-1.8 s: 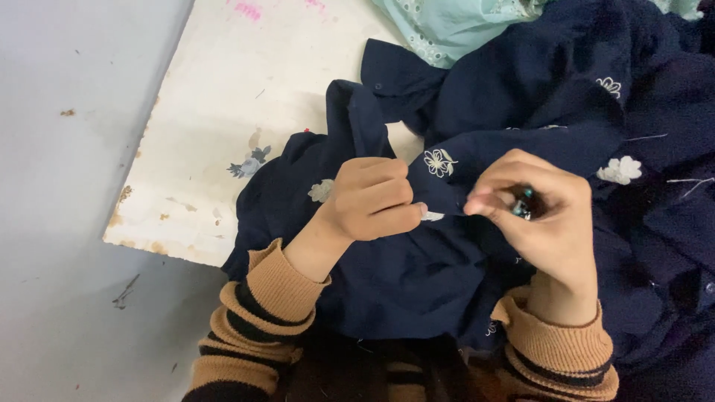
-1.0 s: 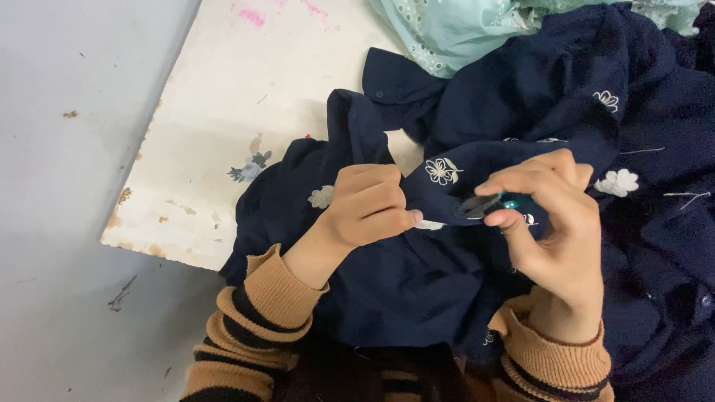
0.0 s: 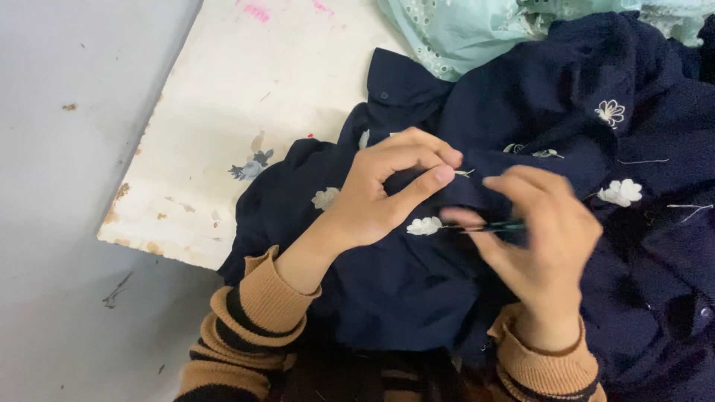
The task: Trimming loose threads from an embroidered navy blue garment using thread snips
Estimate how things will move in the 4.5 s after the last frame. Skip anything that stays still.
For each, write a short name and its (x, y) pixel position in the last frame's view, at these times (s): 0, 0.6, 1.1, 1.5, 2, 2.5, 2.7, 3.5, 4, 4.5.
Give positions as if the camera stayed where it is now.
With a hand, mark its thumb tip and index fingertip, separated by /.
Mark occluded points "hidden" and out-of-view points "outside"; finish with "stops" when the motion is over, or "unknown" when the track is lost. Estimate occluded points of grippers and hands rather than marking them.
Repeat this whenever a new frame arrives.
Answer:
navy embroidered shirt: (447, 243) (449, 231) (474, 240) (469, 230) (478, 229) (466, 223) (467, 217) (470, 208) (470, 234) (455, 222)
teal and black thread snips: (497, 227) (544, 216) (559, 226) (555, 224) (522, 266) (533, 254) (566, 224) (523, 241) (555, 231) (583, 241)
left hand: (445, 170)/(451, 179) (417, 164)/(410, 185) (477, 226)/(475, 205) (467, 206)/(467, 194) (462, 201)/(470, 189) (434, 192)/(448, 201) (444, 203)/(435, 216) (450, 211)/(441, 230) (440, 218)/(472, 169) (454, 188)/(452, 192)
right hand: (453, 214)/(496, 183) (491, 218)/(494, 197) (507, 222)/(501, 185) (531, 201)/(524, 175) (520, 225)/(516, 239) (510, 225)/(499, 204) (507, 259)/(525, 201) (500, 256)/(514, 226) (491, 210)/(522, 190) (518, 232)/(542, 215)

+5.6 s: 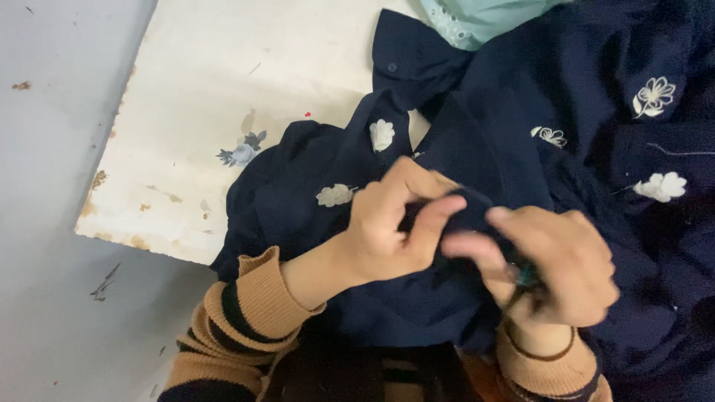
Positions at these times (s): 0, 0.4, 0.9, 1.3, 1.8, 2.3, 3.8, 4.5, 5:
navy embroidered shirt: (469, 221) (468, 236) (476, 233) (462, 234) (467, 228) (470, 234) (480, 241) (471, 230) (465, 222)
teal and black thread snips: (523, 279) (612, 239) (570, 264) (553, 267) (534, 271) hidden (522, 261) (574, 297) (562, 226)
left hand: (450, 199)/(445, 197) (448, 190)/(437, 196) (465, 200)/(450, 206) (433, 179)/(420, 192) (441, 189)/(431, 196) (426, 174)/(417, 184) (472, 222)/(464, 220) (436, 180)/(423, 186) (427, 182)/(412, 194)
right hand: (467, 237)/(505, 222) (592, 197)/(566, 202) (548, 220)/(515, 203) (697, 204)/(678, 200) (510, 216)/(520, 209) (668, 187)/(647, 218) (527, 214)/(504, 214) (516, 272)/(543, 236) (549, 255)/(601, 209)

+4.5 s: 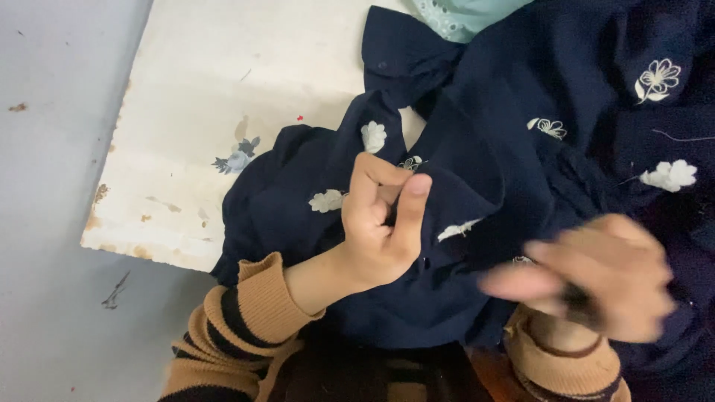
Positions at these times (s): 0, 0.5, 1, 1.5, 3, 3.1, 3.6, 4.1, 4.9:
navy embroidered shirt: (458, 234) (451, 227) (441, 222) (463, 216) (467, 229) (463, 235) (466, 230) (455, 276) (505, 346)
teal and black thread snips: (575, 299) (553, 228) (532, 230) (513, 258) (521, 298) (525, 252) (651, 288) (514, 234) (656, 280)
left hand: (420, 183)/(408, 190) (411, 186)/(397, 198) (415, 189)/(400, 197) (447, 202)/(435, 194) (448, 183)/(408, 223) (445, 182)/(402, 224) (437, 170)/(393, 210) (372, 185)/(381, 224) (567, 327)/(551, 282)
right hand: (515, 273)/(542, 236) (539, 260)/(596, 209) (517, 234)/(519, 236) (469, 236)/(523, 206) (490, 257)/(508, 222) (510, 215)/(508, 194) (656, 241)/(621, 229) (473, 242)/(485, 190) (579, 226)/(571, 231)

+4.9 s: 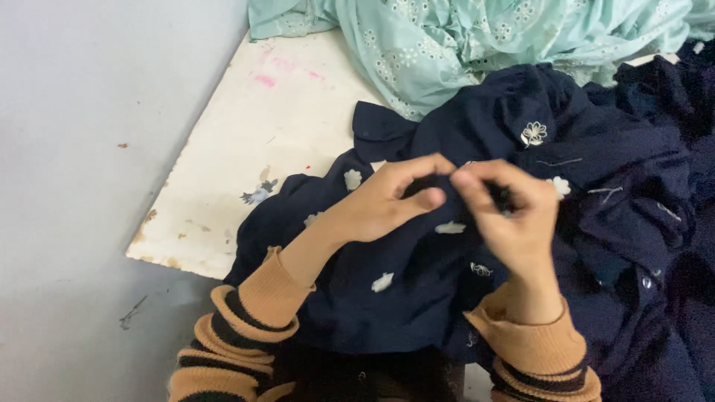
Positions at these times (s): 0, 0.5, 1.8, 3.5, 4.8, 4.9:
navy embroidered shirt: (436, 243) (432, 203) (426, 201) (423, 192) (441, 201) (440, 200)
teal and black thread snips: (505, 199) (567, 204) (480, 206) (552, 221) (489, 196) (491, 196)
left hand: (443, 188)/(450, 197) (429, 200)/(412, 172) (411, 179)/(427, 158) (425, 206)/(407, 186) (429, 181)/(432, 188) (427, 178)/(429, 189)
right hand: (464, 175)/(463, 181) (563, 157)/(559, 147) (447, 194)/(449, 199) (581, 199)/(573, 210) (455, 179)/(453, 191) (457, 184)/(454, 197)

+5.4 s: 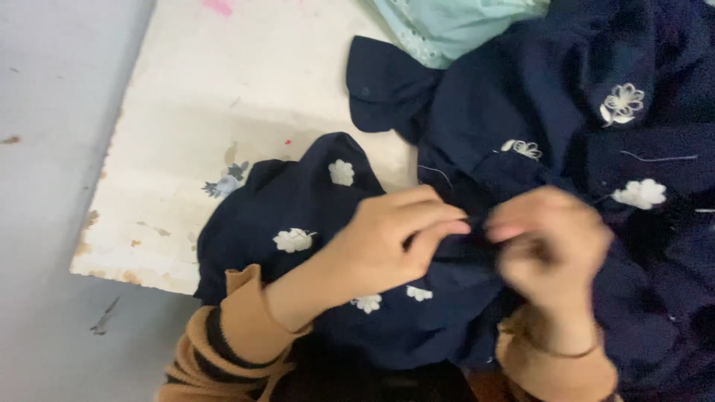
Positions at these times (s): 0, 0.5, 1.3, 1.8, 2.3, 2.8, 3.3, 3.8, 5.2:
navy embroidered shirt: (464, 246) (471, 250) (462, 246) (473, 249) (469, 243) (471, 245) (467, 243) (469, 256) outside
teal and black thread snips: (541, 249) (589, 253) (564, 236) (509, 232) (548, 242) (551, 238) (542, 239) (569, 284) outside
left hand: (449, 217)/(463, 220) (466, 231)/(472, 224) (463, 228)/(467, 224) (465, 237)/(476, 233) (463, 230)/(468, 228) (467, 227)/(470, 227) (464, 225)/(467, 225) (473, 232)/(473, 237) unknown
right hand: (514, 234)/(484, 236) (527, 226)/(524, 209) (579, 260)/(544, 213) (513, 231)/(507, 223) (544, 239)/(529, 243) (549, 221)/(520, 233) (532, 228)/(515, 238) (510, 295)/(569, 235) outside

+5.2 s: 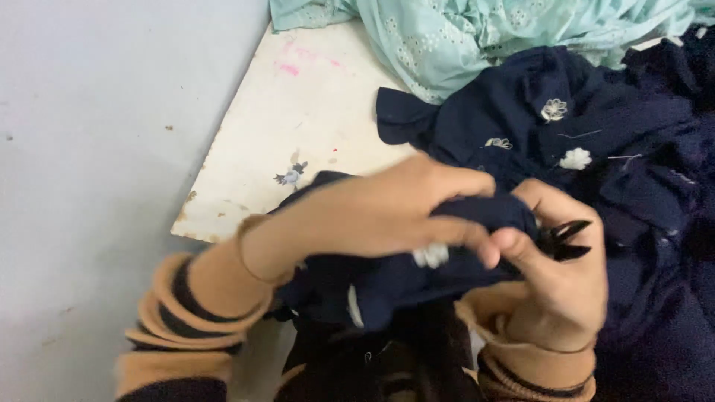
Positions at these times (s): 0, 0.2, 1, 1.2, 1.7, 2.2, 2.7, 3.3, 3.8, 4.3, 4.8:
navy embroidered shirt: (458, 234) (430, 229) (481, 226) (459, 231) (442, 212) (448, 205) (443, 215) (433, 221) (432, 227) (432, 224) (433, 217)
teal and black thread snips: (561, 240) (498, 241) (543, 246) (553, 247) (579, 250) (519, 262) (548, 267) (486, 265) (468, 272) (476, 284) (492, 292)
left hand: (492, 261)/(479, 231) (487, 74)/(484, 75) (401, 162)/(424, 134) (392, 202)/(405, 182) (429, 229)/(405, 185) (432, 229)/(432, 212) (391, 247)/(376, 223) (368, 256)/(392, 228) (401, 255)/(401, 261) (413, 256)/(417, 265) (417, 259)/(422, 270)
right hand: (477, 247)/(496, 241) (458, 269)/(471, 256) unknown

